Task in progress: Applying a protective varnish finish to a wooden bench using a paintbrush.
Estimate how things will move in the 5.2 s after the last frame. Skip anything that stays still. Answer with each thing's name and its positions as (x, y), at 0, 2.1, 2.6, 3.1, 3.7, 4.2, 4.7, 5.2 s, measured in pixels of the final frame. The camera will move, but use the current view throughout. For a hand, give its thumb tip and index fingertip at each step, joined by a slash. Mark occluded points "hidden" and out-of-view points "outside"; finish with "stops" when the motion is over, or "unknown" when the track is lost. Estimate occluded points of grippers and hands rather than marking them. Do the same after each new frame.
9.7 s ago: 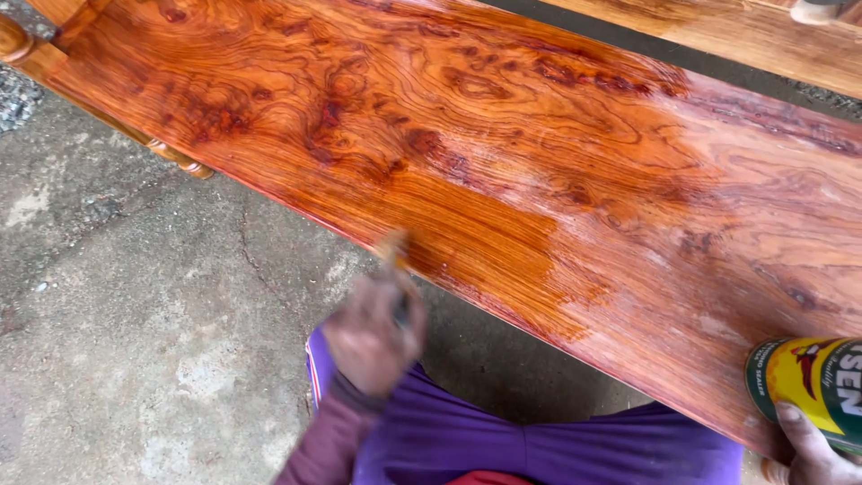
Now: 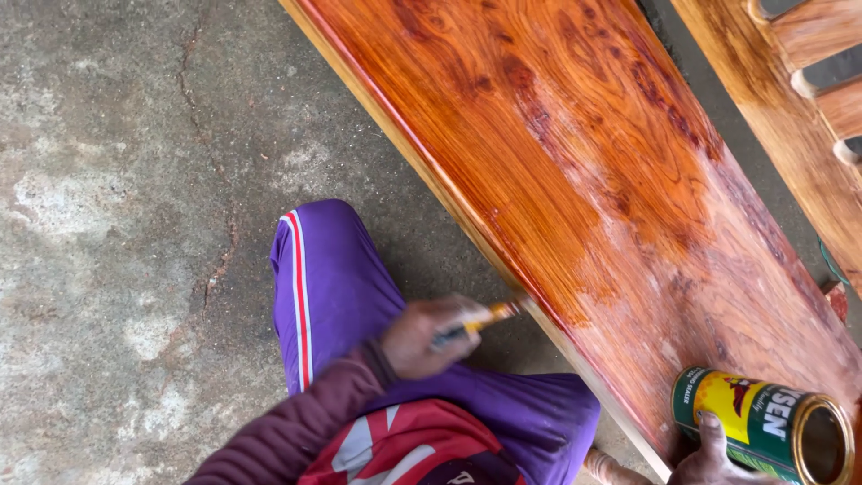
paintbrush with yellow handle: (485, 318) (534, 100) (651, 230) (623, 230) (598, 98) (490, 164) (556, 173) (670, 187)
yellow and green varnish can: (762, 422) hidden hidden (697, 392) (743, 382) stops
left hand: (474, 339)/(486, 317) (546, 86)/(534, 76) (650, 228)/(630, 221) (635, 192)/(624, 200) (612, 108)/(594, 96) (534, 158)/(520, 163) unknown

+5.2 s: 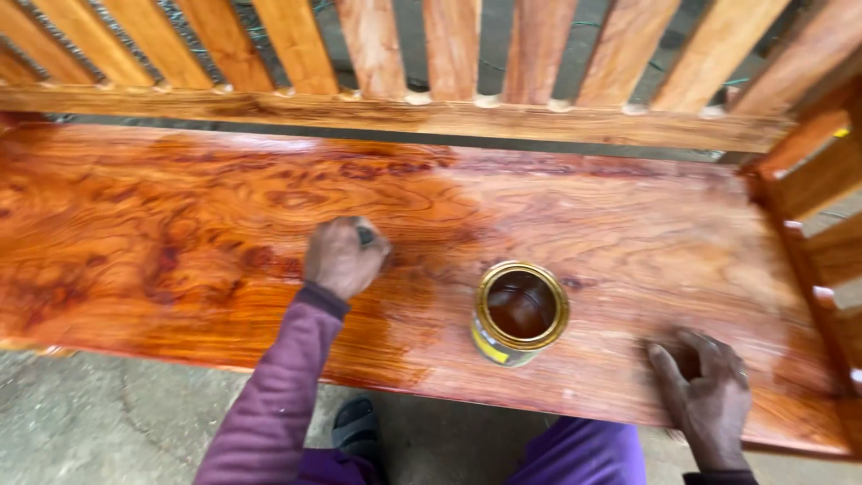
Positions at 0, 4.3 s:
paintbrush with yellow handle: (366, 237) outside
left hand: (377, 236)/(370, 243) outside
right hand: (651, 351)/(681, 338) outside

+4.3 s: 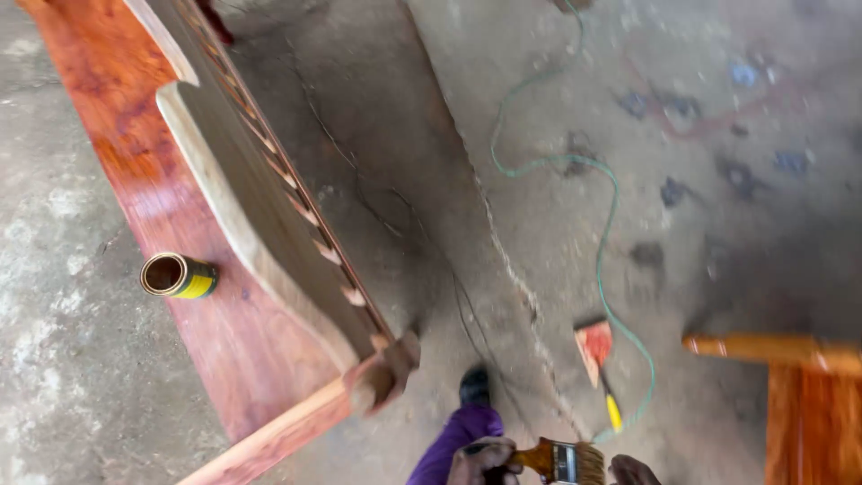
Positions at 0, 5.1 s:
paintbrush with yellow handle: (545, 461) (291, 128)
left hand: (497, 440)/(506, 438) (309, 117)/(312, 122)

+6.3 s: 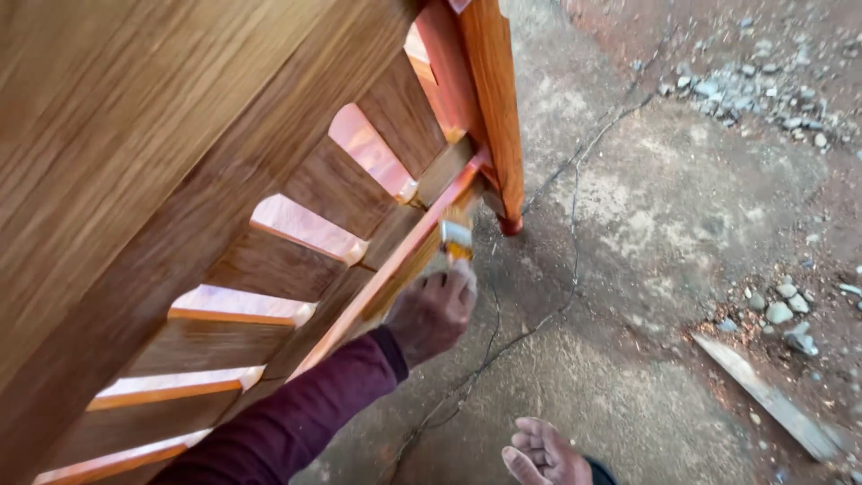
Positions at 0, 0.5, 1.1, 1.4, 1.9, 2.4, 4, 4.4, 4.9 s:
paintbrush with yellow handle: (458, 248) (406, 161) (351, 162) (410, 164) (221, 300) (308, 209) (216, 294) (303, 230) (294, 255)
left hand: (458, 279)/(451, 269) (421, 213)/(420, 210) (369, 209)/(363, 213) (425, 206)/(415, 216) (257, 333)/(255, 337) (322, 277)/(307, 287) (230, 333)/(223, 350) (363, 271)/(354, 283) (298, 302)/(297, 300)
right hand: (513, 450)/(527, 426) (482, 436)/(517, 398) (456, 449)/(500, 414) (462, 451)/(505, 415) (499, 427)/(538, 397) (484, 404)/(523, 379) (453, 436)/(493, 407) (442, 454)/(487, 422) (509, 433)/(548, 408)

